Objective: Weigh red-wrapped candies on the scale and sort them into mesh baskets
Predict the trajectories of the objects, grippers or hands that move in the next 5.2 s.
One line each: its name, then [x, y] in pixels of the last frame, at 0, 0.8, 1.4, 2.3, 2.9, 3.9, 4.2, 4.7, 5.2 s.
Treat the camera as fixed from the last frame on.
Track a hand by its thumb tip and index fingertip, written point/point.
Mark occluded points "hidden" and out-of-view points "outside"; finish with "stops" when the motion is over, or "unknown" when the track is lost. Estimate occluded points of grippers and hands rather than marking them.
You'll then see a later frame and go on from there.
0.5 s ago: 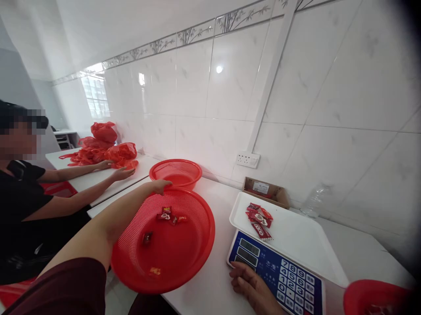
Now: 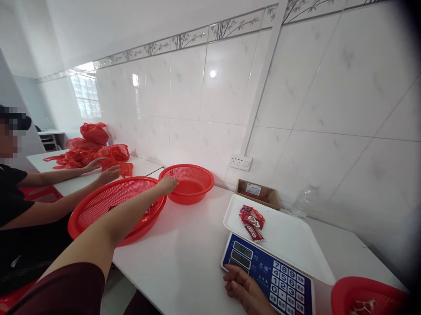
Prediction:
red mesh basket: [187, 183] [205, 190] stops
red and white wrapped candies: [253, 229] [253, 229] [257, 229] [221, 209] [203, 199] stops
small bunch of red-wrapped candies: [253, 215] [253, 215] [253, 215] [253, 215] [260, 215] [248, 193] [229, 182] [211, 202] [211, 202]
small orange-red candy: hidden hidden hidden [278, 218] [278, 218] [278, 218] [278, 218] [282, 213] [264, 192]
left hand: [179, 187]/[178, 183] [223, 215]/[223, 204] [264, 244]/[266, 226] [220, 189]/[217, 184] [269, 222]/[261, 204] [252, 197]/[249, 193] [233, 186]/[230, 182] [254, 212]/[254, 206] [237, 197]/[236, 190]

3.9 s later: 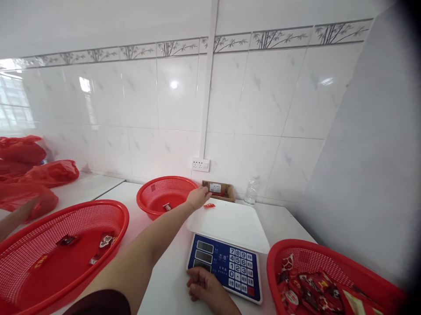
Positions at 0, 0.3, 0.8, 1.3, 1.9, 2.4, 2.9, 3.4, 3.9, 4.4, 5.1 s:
red mesh basket: [168, 197] [168, 197] [168, 197] [168, 197] [168, 197] [168, 197] [156, 208] [148, 213] [149, 201] stops
small bunch of red-wrapped candies: [207, 193] [190, 186] [175, 209] [175, 209] [175, 209] [175, 209] [175, 209] hidden hidden hidden hidden
small orange-red candy: [209, 206] [209, 206] [211, 205] [193, 191] hidden hidden hidden hidden hidden hidden hidden
left hand: [210, 196]/[207, 193] [193, 190]/[191, 186] [212, 210]/[213, 204] [197, 199]/[197, 193] [122, 233]/[137, 204] [156, 225]/[160, 212] [126, 213]/[128, 217] [152, 240]/[156, 234] [159, 224]/[161, 222] [194, 260]/[199, 257] [193, 262]/[197, 261]
right hand: [189, 287]/[187, 275] [188, 288]/[187, 275] [187, 288]/[187, 275] [188, 289]/[186, 275] [189, 287]/[186, 276] [189, 287]/[186, 275] [188, 287]/[185, 276] [185, 290]/[185, 279] outside/[241, 300] unknown

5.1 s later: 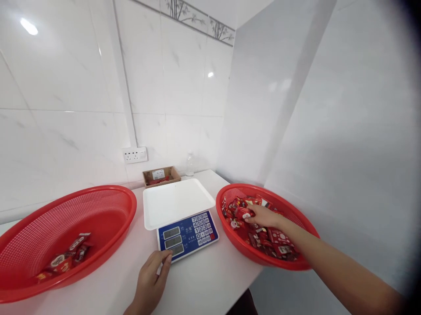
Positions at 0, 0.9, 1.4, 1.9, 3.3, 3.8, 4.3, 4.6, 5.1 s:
dark red candy with white lettering: hidden hidden [229, 191] [168, 197] stops
square red candy packet: hidden hidden [235, 193] [182, 195] [183, 200] stops
right hand: [246, 219]/[244, 213] [237, 227]/[230, 210] [234, 197]/[231, 193] [181, 198]/[179, 191] [236, 200]/[239, 186] [251, 206]/[248, 203] [259, 212]/[258, 207] [264, 204]/[265, 201] [264, 203]/[260, 208]

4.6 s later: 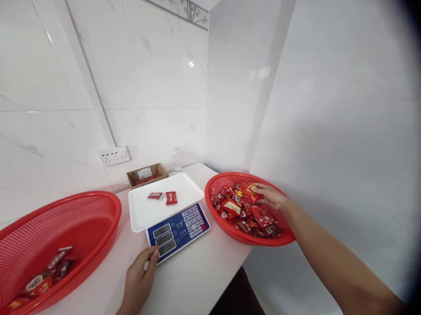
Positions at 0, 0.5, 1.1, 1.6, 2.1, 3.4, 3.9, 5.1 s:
large red packet with yellow print: [252, 192] [253, 202] [250, 211] [176, 200] [152, 209] stops
right hand: [249, 190]/[250, 187] [249, 190]/[246, 194] [236, 201]/[237, 202] [169, 184]/[170, 187] [146, 209]/[145, 200] [228, 213]/[222, 201] [228, 217]/[222, 216] [228, 205]/[221, 205]

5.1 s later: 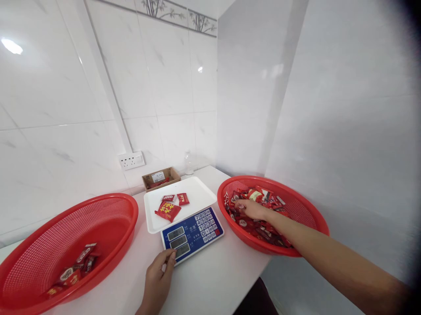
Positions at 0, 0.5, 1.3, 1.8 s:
red candy with white label: [239, 206] [202, 193] [179, 211] [179, 211]
right hand: [242, 210]/[235, 210] [200, 196]/[198, 188] [185, 192]/[183, 189] [188, 205]/[185, 199]

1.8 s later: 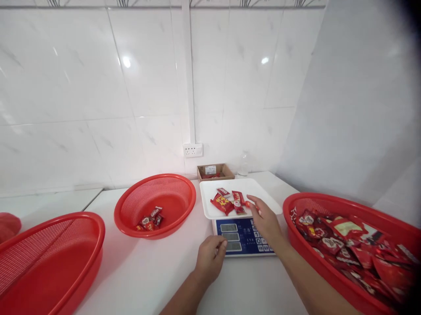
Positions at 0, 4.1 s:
left hand: [224, 243]/[228, 245] [121, 250]/[128, 212]
right hand: [251, 204]/[245, 196] [258, 276]/[252, 275]

